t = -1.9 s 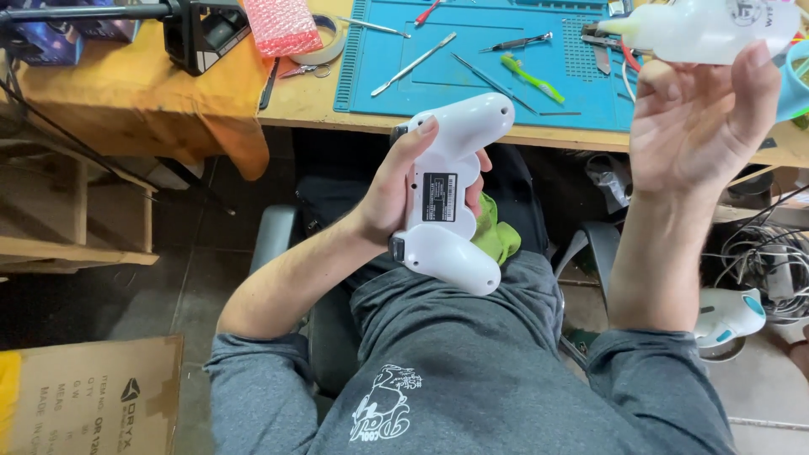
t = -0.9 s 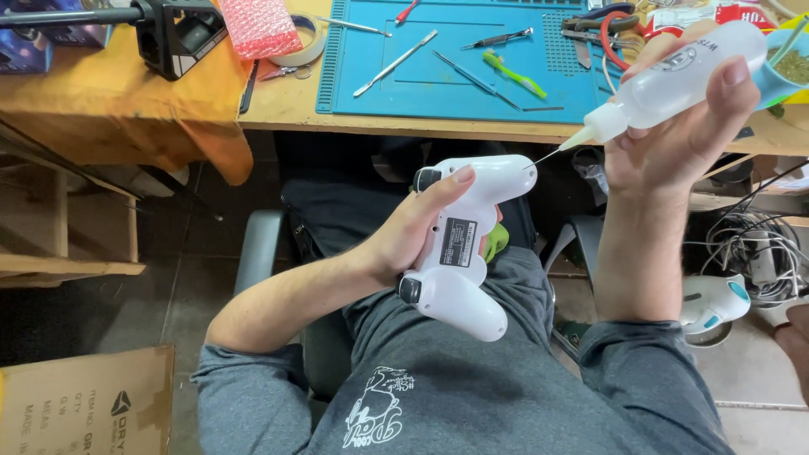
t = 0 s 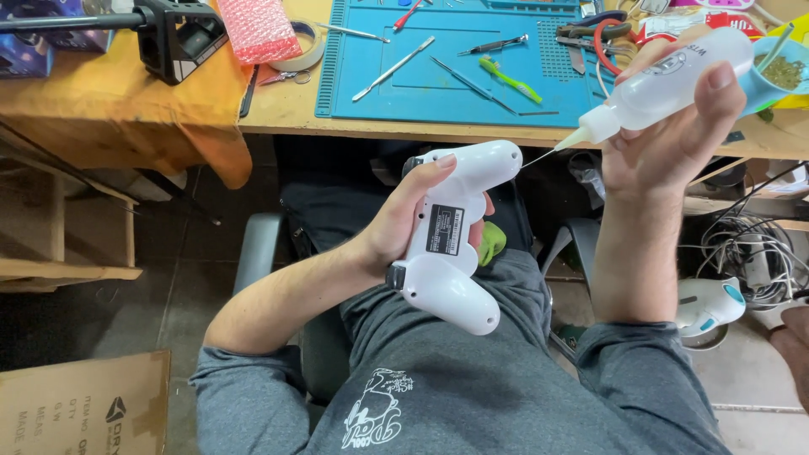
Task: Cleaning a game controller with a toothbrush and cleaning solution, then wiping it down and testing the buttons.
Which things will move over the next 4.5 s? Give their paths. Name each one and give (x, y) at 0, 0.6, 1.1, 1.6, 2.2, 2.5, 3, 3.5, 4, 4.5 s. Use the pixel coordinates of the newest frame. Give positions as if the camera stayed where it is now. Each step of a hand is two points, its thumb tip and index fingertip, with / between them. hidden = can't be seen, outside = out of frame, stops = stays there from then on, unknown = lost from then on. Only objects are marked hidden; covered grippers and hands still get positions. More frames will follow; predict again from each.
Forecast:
white game controller: (447, 233) (448, 230) (443, 221) (438, 211) (412, 182) (418, 183) (415, 185) (412, 197) (416, 210) (431, 223)
clear squeeze bottle with needle tip: (671, 82) (639, 146) (658, 155) (629, 201) (601, 56) (560, 46) (536, 58) stops
green cloth: (490, 243) (490, 243) (490, 243) (490, 243) (490, 243) (490, 243) (490, 243) (459, 211) (460, 221) (504, 165)
left hand: (452, 162)/(487, 215) (449, 157)/(485, 212) (440, 146)/(480, 201) (429, 138)/(475, 169) (386, 108)/(445, 154) (397, 112)/(450, 152) (392, 110)/(450, 155) (387, 120)/(455, 168) (395, 140)/(457, 182) (424, 154)/(464, 198)
right hand: (716, 68)/(671, 64) (669, 161)/(658, 113) (703, 175)/(675, 124) (676, 212)/(630, 164) (574, 92)/(598, 37) (541, 62)/(563, 33) (534, 60)/(584, 9) (392, 218)/(405, 207) (464, 151)/(451, 131) (543, 162)/(539, 147)

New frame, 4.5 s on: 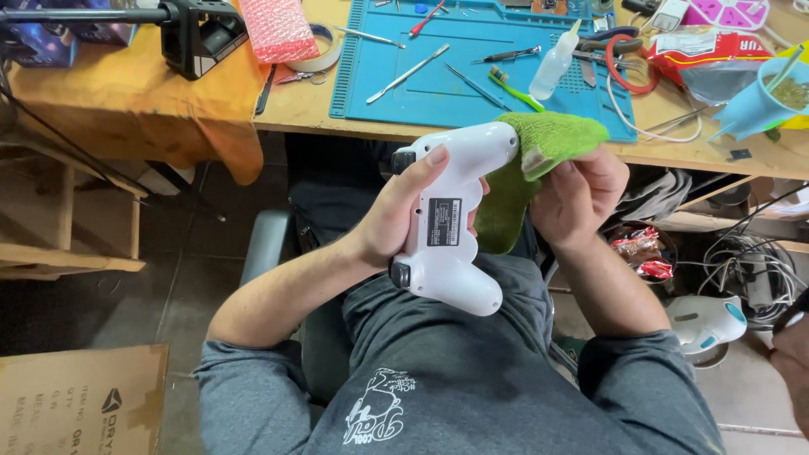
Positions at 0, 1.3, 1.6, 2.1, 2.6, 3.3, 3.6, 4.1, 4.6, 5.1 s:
green cloth: (525, 164) (498, 201) (493, 201) (495, 202) (502, 200) (493, 201) (494, 202) (482, 205) stops
left hand: (443, 152)/(479, 198) (478, 185)/(479, 190) (476, 186)/(480, 189) (472, 184)/(487, 189) (471, 183)/(479, 186) (467, 169)/(480, 182) (459, 155)/(470, 181) (473, 167)/(483, 181) (478, 167)/(487, 186) (474, 162)/(478, 191)
right hand: (557, 167)/(553, 152) (517, 149)/(503, 176) (497, 173)/(495, 164) (500, 172)/(488, 149) (527, 148)/(511, 175) (485, 170)/(490, 132) (493, 170)/(488, 121) (470, 182)/(500, 126) (467, 184)/(495, 136) (475, 177)/(493, 131)

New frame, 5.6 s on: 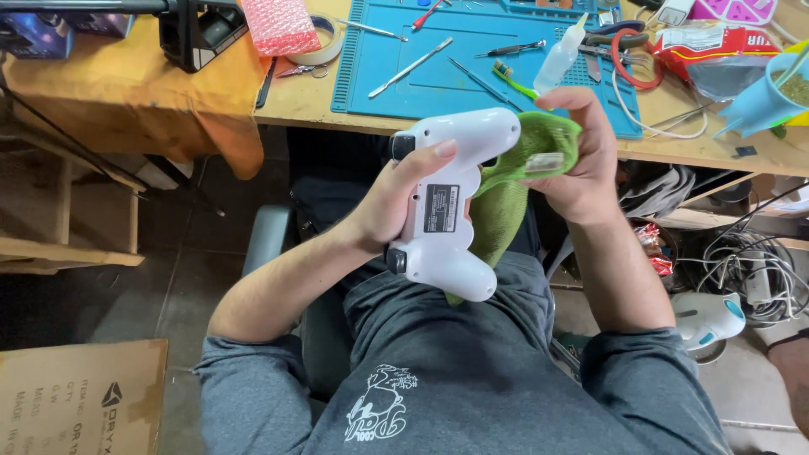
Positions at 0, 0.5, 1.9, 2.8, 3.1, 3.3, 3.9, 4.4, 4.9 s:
white game controller: (444, 206) (410, 173) (404, 150) (404, 172) (401, 144) (403, 182) (389, 158) (419, 228) (449, 241)
green cloth: (512, 183) (471, 246) (471, 236) (458, 222) (466, 228) (465, 224) (460, 235) (466, 236) (482, 206)
left hand: (454, 154)/(472, 181) (411, 152)/(430, 143) (390, 112)/(415, 122) (387, 124)/(403, 129) (383, 114)/(399, 114) (374, 120)/(395, 111) (347, 132)/(385, 102) (445, 266)/(419, 198) (465, 262)/(450, 231)
right hand: (516, 174)/(546, 112) (479, 234)/(466, 180) (486, 202)/(464, 187) (496, 152)/(477, 159) (490, 186)/(476, 192) (495, 168)/(480, 168) (481, 197)/(485, 143) (498, 178)/(472, 178) (503, 162)/(464, 168)

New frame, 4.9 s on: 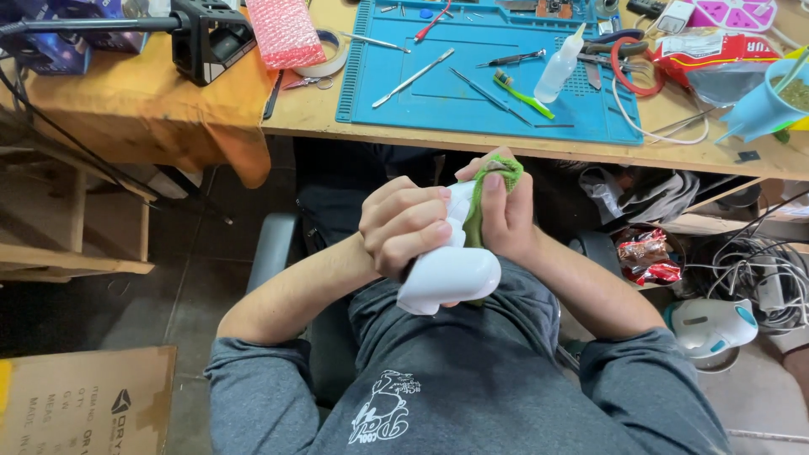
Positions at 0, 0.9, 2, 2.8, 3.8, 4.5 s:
white game controller: (447, 246) (448, 191) (464, 194) (457, 187) (451, 200) (457, 199)
green cloth: (482, 212) (526, 188) (495, 207) (476, 218) (464, 231) (469, 231)
left hand: (463, 267)/(449, 237) (461, 175)/(470, 157) (459, 165)/(464, 165) (454, 171)/(458, 155) (436, 198)/(455, 172) (438, 193)/(463, 164)
right hand: (502, 169)/(464, 176) (590, 138)/(519, 114) (517, 125)/(478, 140) (494, 177)/(471, 109) (460, 200)/(451, 118) (490, 171)/(460, 112)

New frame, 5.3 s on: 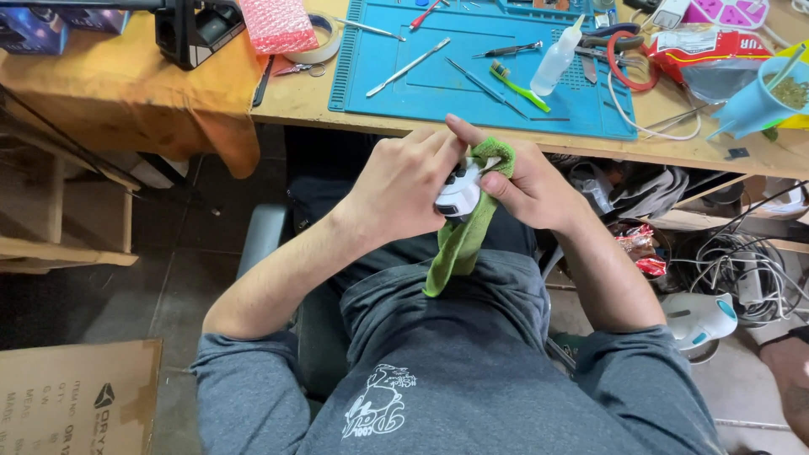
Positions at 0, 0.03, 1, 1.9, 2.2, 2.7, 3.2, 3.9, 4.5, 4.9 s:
white game controller: (453, 191) (453, 191) (459, 183) (449, 189) (420, 177) (420, 177) (466, 193) (418, 178) (441, 199) (469, 194)
green cloth: (466, 225) (467, 225) (491, 210) (466, 221) (462, 222) (471, 216) (490, 212) (467, 219) (480, 222) (493, 209)
left hand: (427, 194)/(456, 153) (428, 193)/(457, 154) (444, 166)/(452, 160) (447, 160)/(454, 157) (449, 161)/(455, 156) (472, 161)/(462, 162) (467, 166)/(466, 173) (468, 160)/(455, 158) (459, 178)/(468, 169) (470, 183)/(466, 174)
right hand: (489, 180)/(463, 126) (487, 184)/(463, 124) (519, 161)/(497, 122) (467, 199)/(485, 160) (489, 154)/(481, 153) (507, 151)/(488, 127) (520, 105)/(498, 105) (480, 149)/(474, 121) (508, 162)/(462, 128) (500, 112)/(521, 68)

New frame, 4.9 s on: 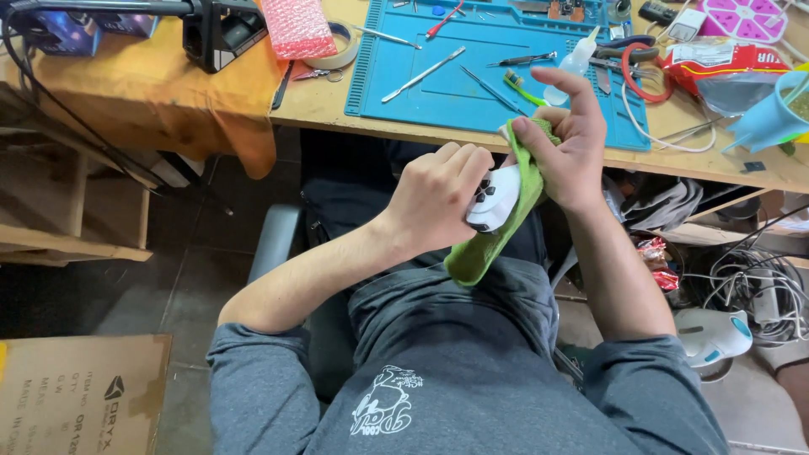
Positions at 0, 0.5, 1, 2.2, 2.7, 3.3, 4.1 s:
white game controller: (480, 198) (443, 164) (424, 146) (534, 145) (531, 144) (535, 144) (508, 129)
green cloth: (503, 215) (476, 239) stops
left hand: (482, 188)/(479, 179) (460, 178)/(469, 134) (438, 125)/(449, 113) (485, 193)/(477, 95) (479, 183)/(467, 77) (484, 188)/(474, 82) (453, 131)/(453, 62)
right hand: (514, 120)/(535, 78) (472, 223)/(459, 194) (456, 222)/(470, 160) (656, 151)/(586, 84) (588, 163)/(595, 73) (598, 152)/(582, 74) (555, 158)/(569, 70)

